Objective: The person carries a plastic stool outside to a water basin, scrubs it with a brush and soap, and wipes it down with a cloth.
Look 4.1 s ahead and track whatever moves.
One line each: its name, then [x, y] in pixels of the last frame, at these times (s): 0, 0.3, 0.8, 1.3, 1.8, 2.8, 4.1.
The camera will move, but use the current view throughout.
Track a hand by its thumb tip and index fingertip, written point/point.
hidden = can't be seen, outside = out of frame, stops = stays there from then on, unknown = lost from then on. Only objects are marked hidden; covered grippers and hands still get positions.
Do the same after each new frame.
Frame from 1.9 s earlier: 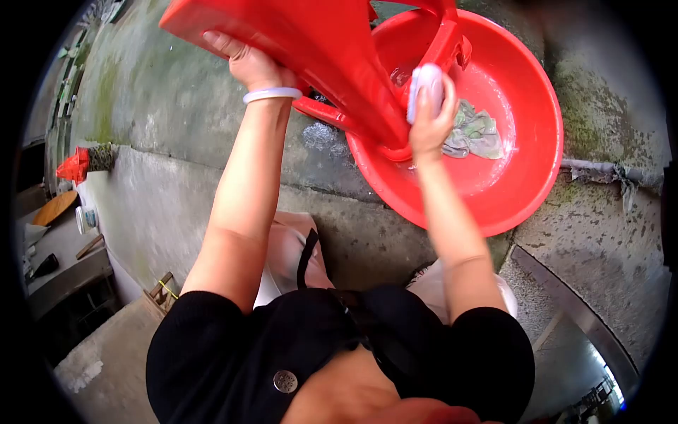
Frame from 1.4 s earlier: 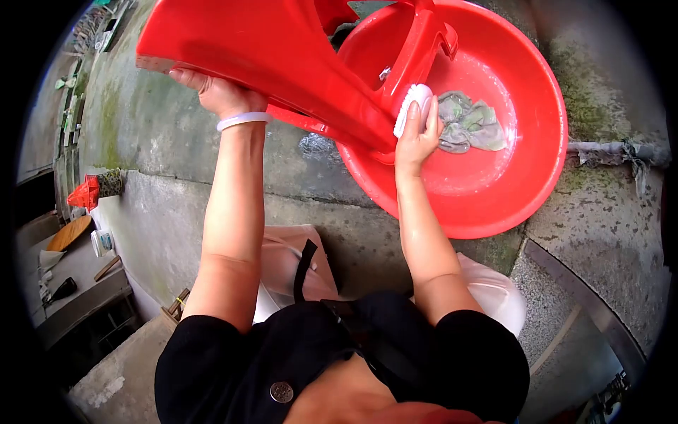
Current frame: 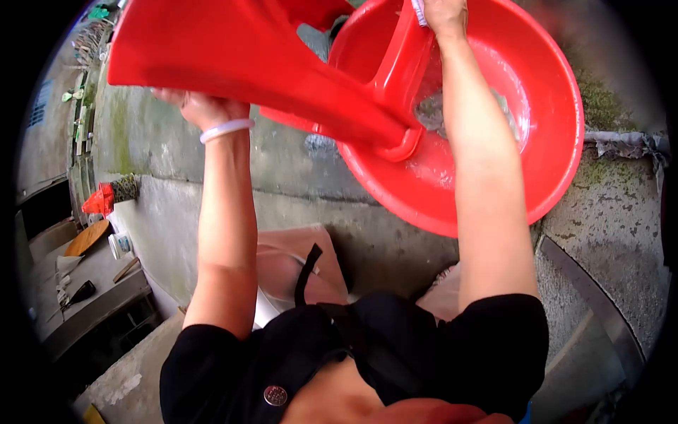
red plastic stool: [281, 58] [276, 54] [288, 81] [326, 61] [284, 30] [304, 32] [289, 48]
pale pink scrub brush: [421, 11] [388, 79] [385, 111] [424, 146] [446, 169] [473, 162] [474, 163]
grey-green cloth: [434, 111] [434, 111] [434, 111] [434, 111] [434, 111] [434, 111] [477, 120]
left hand: [153, 88]/[176, 48] [149, 93]/[173, 46] [160, 81]/[185, 41] [154, 93]/[188, 48] [145, 101]/[190, 55] [245, 107]/[266, 91] [403, 163]/[404, 160]
right hand: outside [379, 75]/[400, 49] [366, 116]/[399, 94] [463, 152]/[484, 145] [433, 160]/[455, 140] [460, 174]/[488, 158] [505, 127]/[516, 131]

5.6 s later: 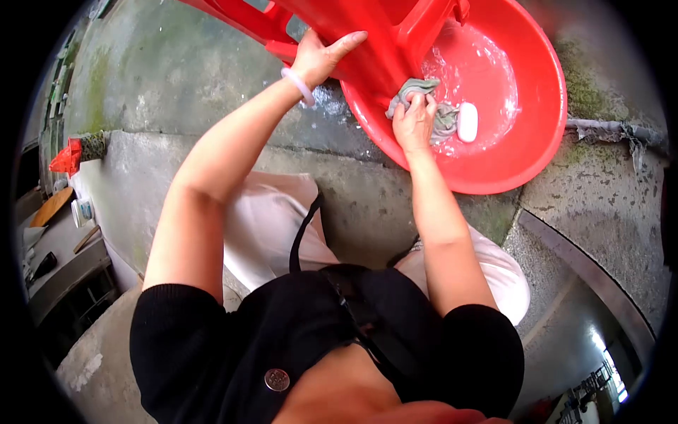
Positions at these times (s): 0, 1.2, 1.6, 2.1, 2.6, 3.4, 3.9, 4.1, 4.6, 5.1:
red plastic stool: [360, 26] [400, 67] [413, 61] [411, 64] [409, 68] [382, 37] outside [342, 2] [341, 6] [337, 14]
pale pink scrub brush: [467, 122] [467, 122] [467, 122] [467, 122] hidden hidden [476, 99] [491, 109] [488, 118] [442, 120]
grey-green cloth: [424, 104] [439, 104] [429, 105] [429, 113] [449, 118] [443, 120] stops
left hand: [362, 35]/[344, 19] [409, 27]/[392, 11] [422, 18]/[405, 5] [419, 17]/[400, 3] [420, 12]/outside outside outside outside outside outside
right hand: [400, 101]/[408, 94] [425, 111]/[432, 102] [413, 112]/[421, 95] [421, 129]/[419, 115] [462, 99]/[468, 93] [444, 123]/[459, 104] [457, 91]/[506, 107] [469, 92]/[513, 113] [477, 103]/[510, 124] [449, 108]/[474, 130]

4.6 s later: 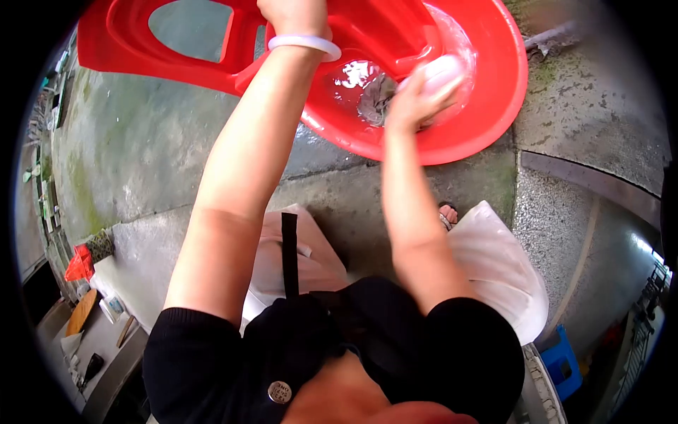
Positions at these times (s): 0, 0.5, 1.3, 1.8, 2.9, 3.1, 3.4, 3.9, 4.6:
red plastic stool: [246, 37] [247, 49] [247, 40] [258, 9] [243, 30] [241, 31] [245, 29] [233, 42] [244, 33]
pale pink scrub brush: [439, 74] [395, 98] [427, 92] [430, 61] [407, 53] [398, 75] [384, 64] [429, 76] hidden
grey-green cloth: [376, 100] [376, 100] [376, 100] [376, 100] [376, 100] [376, 100] [376, 100] [376, 100] [393, 72]
left hand: outside outside outside outside [330, 15]/[307, 11] [345, 32]/[317, 22] [339, 34]/[312, 26] [279, 27]/[270, 27] [282, 25]/[266, 23]
right hand: [420, 65]/[464, 71] [396, 83]/[433, 94] [432, 78]/[457, 73] [430, 47]/[439, 39] [400, 52]/[417, 43] [395, 69]/[410, 61] [381, 66]/[398, 51] [422, 76]/[432, 67] [424, 68]/[419, 57]

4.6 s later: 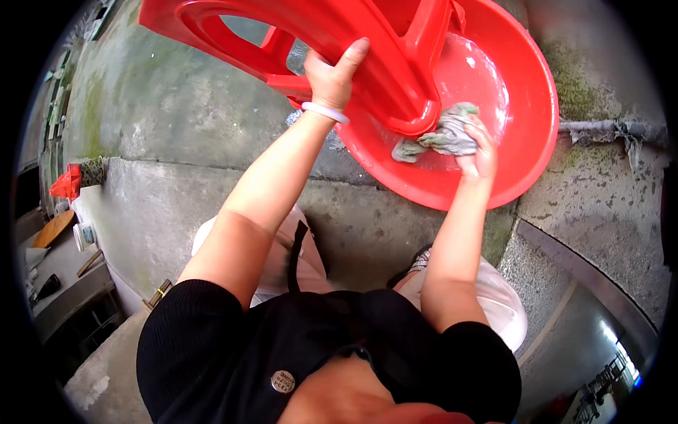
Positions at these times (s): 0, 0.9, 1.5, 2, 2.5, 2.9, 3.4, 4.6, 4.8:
red plastic stool: [323, 32] [301, 7] outside [270, 3] [295, 16] [329, 41] [297, 21] stops
grey-green cloth: [447, 131] [455, 56] outside [387, 44] [508, 93] [447, 141] [423, 146] [365, 165] [388, 156]
left hand: [363, 42]/[346, 31] [316, 39]/[339, 33] [314, 45]/[336, 38] [308, 55]/[321, 37] [306, 36]/[325, 22] [291, 43]/[313, 42] [316, 67]/[310, 67] [370, 106]/[370, 118] [395, 120]/[404, 129]
right hand: [466, 124]/[464, 112] [490, 49]/[482, 36] outside [412, 57]/[411, 48] [583, 109]/[567, 70] [417, 152]/[420, 146] [410, 159]/[415, 143] [403, 143]/[393, 136] [391, 129]/[396, 132]

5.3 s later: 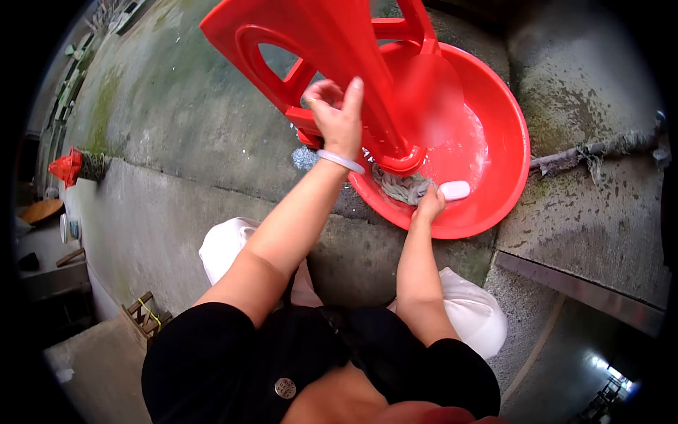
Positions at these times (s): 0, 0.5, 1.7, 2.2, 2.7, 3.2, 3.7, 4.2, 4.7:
red plastic stool: [334, 58] [348, 58] [279, 88] [265, 92] stops
grey-green cloth: [405, 187] [434, 179] [401, 165] [403, 162] [412, 164] [406, 164] [408, 163] [403, 164] [398, 140]
left hand: [354, 82]/[334, 83] [272, 34]/[293, 31] [204, 110]/[222, 102] [199, 117]/[215, 111] stops
right hand: [435, 183]/[430, 183] [458, 173]/[452, 171] [395, 128]/[402, 119] [425, 156]/[433, 153] [395, 125]/[403, 122] [396, 130]/[402, 123] [393, 125]/[399, 119] [432, 152]/[440, 155] [393, 97]/[391, 88]

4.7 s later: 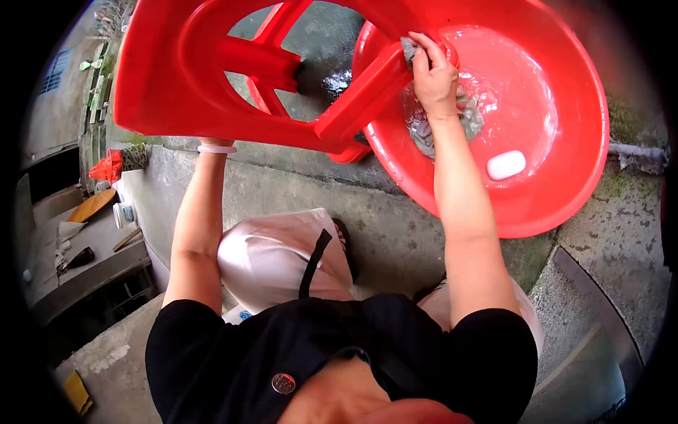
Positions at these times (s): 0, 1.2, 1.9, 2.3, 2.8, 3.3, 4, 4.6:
red plastic stool: [265, 66] [269, 57] [270, 54] [260, 48] [269, 41] [258, 53] [260, 51] [262, 37]
grey-green cloth: [436, 111] [441, 106] [431, 37] outside outside [240, 14] [226, 36] [391, 80]
left hand: [197, 110]/[212, 92] [192, 107]/[209, 87] [211, 103]/[220, 85] [227, 95]/[225, 78] [237, 95]/[225, 79] [203, 99]/[216, 78] [193, 94]/[213, 69] [183, 105]/[218, 73]
right hand: [423, 51]/[418, 39] [468, 63]/[465, 62] [430, 20]/[427, 20] outside outside [230, 24]/[222, 13] [215, 40]/[207, 28] [374, 30]/[378, 27]

